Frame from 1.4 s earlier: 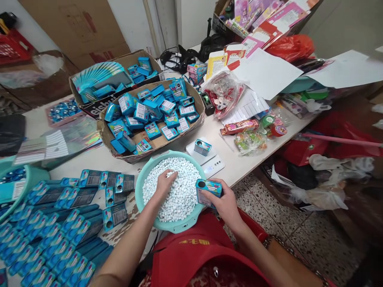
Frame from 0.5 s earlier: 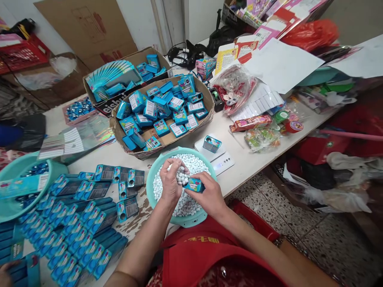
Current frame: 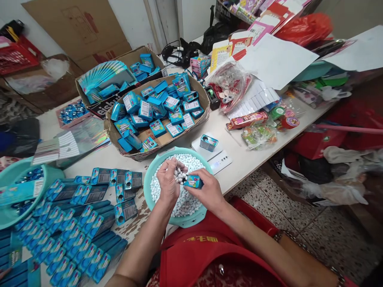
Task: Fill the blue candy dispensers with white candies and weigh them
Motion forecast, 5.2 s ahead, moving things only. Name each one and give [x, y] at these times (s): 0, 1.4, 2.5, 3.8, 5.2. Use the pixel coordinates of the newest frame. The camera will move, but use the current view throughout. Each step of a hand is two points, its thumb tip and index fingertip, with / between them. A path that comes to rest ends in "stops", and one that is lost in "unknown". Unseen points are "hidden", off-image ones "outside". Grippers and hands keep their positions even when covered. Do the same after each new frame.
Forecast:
blue candy dispenser: [193, 182] [195, 178] [191, 183] [208, 184] [245, 186]
left hand: [176, 158]/[178, 167] [176, 155]/[180, 160] [171, 161]/[171, 170] [178, 161]/[176, 167] [204, 136]/[201, 138]
right hand: [186, 186]/[187, 177] [190, 183]/[192, 174] [184, 188]/[186, 179] [204, 190]/[208, 179] [240, 187]/[244, 181]

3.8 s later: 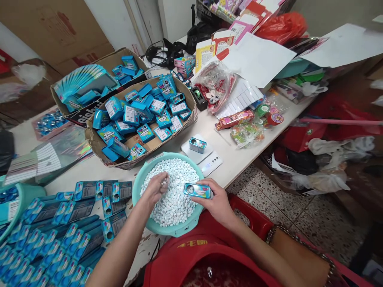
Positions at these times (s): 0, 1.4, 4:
blue candy dispenser: [197, 191] [235, 188] [219, 177]
left hand: [165, 168]/[165, 175] [191, 141]/[188, 142] unknown
right hand: [193, 198]/[197, 186] [229, 190]/[234, 184] [207, 187]/[215, 173]

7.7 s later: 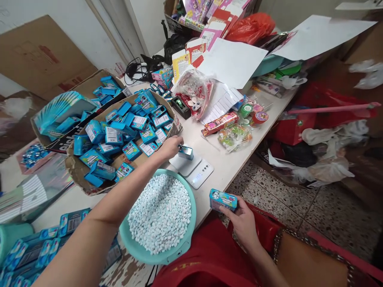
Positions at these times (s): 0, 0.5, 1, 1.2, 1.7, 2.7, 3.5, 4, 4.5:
blue candy dispenser: [223, 201] [222, 203] [219, 201] [219, 198] [205, 168] [187, 157] outside [106, 258] [112, 269]
blue candy dispenser: [186, 152] [186, 152] [186, 152] [186, 152] [168, 157] [108, 228] [109, 242] stops
left hand: [177, 148]/[182, 145] [166, 166]/[167, 167] [164, 190]/[165, 189] [167, 171]/[169, 166] [166, 163]/[161, 154] [119, 218]/[116, 212] [105, 284]/[113, 251] [107, 245]/[105, 236] [112, 167]/[99, 164]
right hand: [221, 205]/[226, 196] [220, 208]/[225, 200] [216, 208]/[221, 199] [215, 204]/[221, 195] [201, 172]/[207, 165] [226, 176]/[229, 173] [210, 182]/[214, 177] [194, 179]/[200, 173] [198, 177]/[203, 173]

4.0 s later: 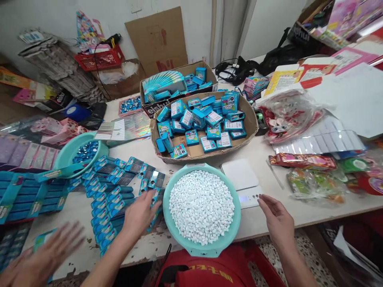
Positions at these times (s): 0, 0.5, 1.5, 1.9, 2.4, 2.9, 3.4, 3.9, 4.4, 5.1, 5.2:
blue candy dispenser: [153, 206] [154, 216] stops
blue candy dispenser: [168, 143] [169, 140] [262, 206] [251, 218] [225, 218] [217, 213] [219, 211] [216, 210] [219, 207] [218, 210] [219, 212]
left hand: [158, 197]/[156, 189] [176, 140]/[169, 132] [213, 180]/[214, 176] [217, 191]/[213, 189] [206, 185]/[207, 188] [209, 184]/[207, 185] [211, 181]/[209, 185] [210, 176]/[210, 185] [210, 177]/[210, 185] [217, 182]/[216, 190] [212, 180]/[213, 187]
right hand: [258, 198]/[261, 195] [263, 199]/[264, 197] [263, 209]/[272, 205] [254, 218]/[259, 213] [221, 221]/[225, 212] [213, 216]/[215, 208] [213, 214]/[217, 205] [211, 211]/[216, 202] [214, 211]/[217, 203] stops

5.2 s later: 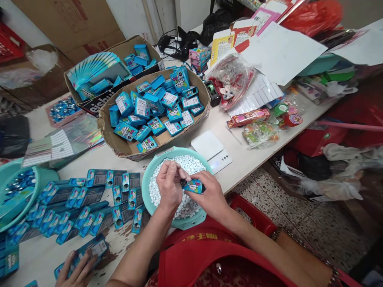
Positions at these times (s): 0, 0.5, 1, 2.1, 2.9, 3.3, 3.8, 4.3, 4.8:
blue candy dispenser: [193, 187] [202, 185] [191, 186] [188, 185] [194, 177] [213, 150] [210, 140] stops
blue candy dispenser: [174, 113] [174, 113] [174, 113] [174, 113] [174, 113] [174, 113] [176, 110] [206, 175] [215, 192]
left hand: [172, 161]/[177, 167] [192, 166]/[190, 167] [167, 166]/[169, 171] [167, 163]/[169, 172] [171, 166]/[173, 166] [173, 123]/[170, 117] [181, 115]/[171, 109] [185, 174]/[185, 166] [186, 166]/[182, 168]
right hand: [189, 188]/[189, 180] [198, 189]/[201, 178] [188, 188]/[187, 181] [185, 186]/[184, 179] [189, 181]/[192, 170] [209, 151]/[214, 144] [212, 139]/[220, 131] [199, 180]/[203, 158] [209, 193]/[209, 170]

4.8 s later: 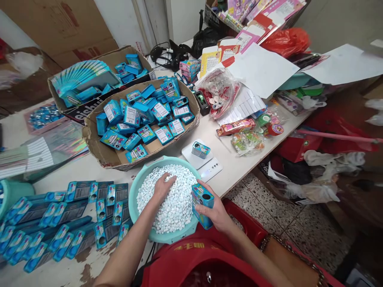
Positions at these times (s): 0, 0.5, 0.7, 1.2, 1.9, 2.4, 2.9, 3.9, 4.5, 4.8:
blue candy dispenser: [203, 205] [204, 206] [203, 215] [201, 211] [179, 193] [180, 190] [180, 192] [186, 191] [183, 193] [175, 198]
handful of white candies: [168, 178] [163, 185] [164, 184] [163, 184] [165, 182] [167, 183] [168, 184] hidden hidden hidden
left hand: [176, 176]/[172, 178] [164, 176]/[165, 177] [164, 175]/[166, 176] [164, 174]/[165, 174] [162, 170]/[162, 174] [165, 166]/[165, 173] [161, 166]/[165, 175] [176, 172]/[176, 171] [161, 176]/[161, 179] [158, 175]/[159, 182]
right hand: [197, 206]/[199, 180] [219, 184]/[198, 180] [215, 188]/[191, 188] [210, 198]/[200, 186] [175, 195]/[177, 186] [173, 194]/[176, 185] [173, 193]/[176, 185] [182, 196]/[185, 186] [181, 196]/[182, 188] [174, 197]/[173, 190]

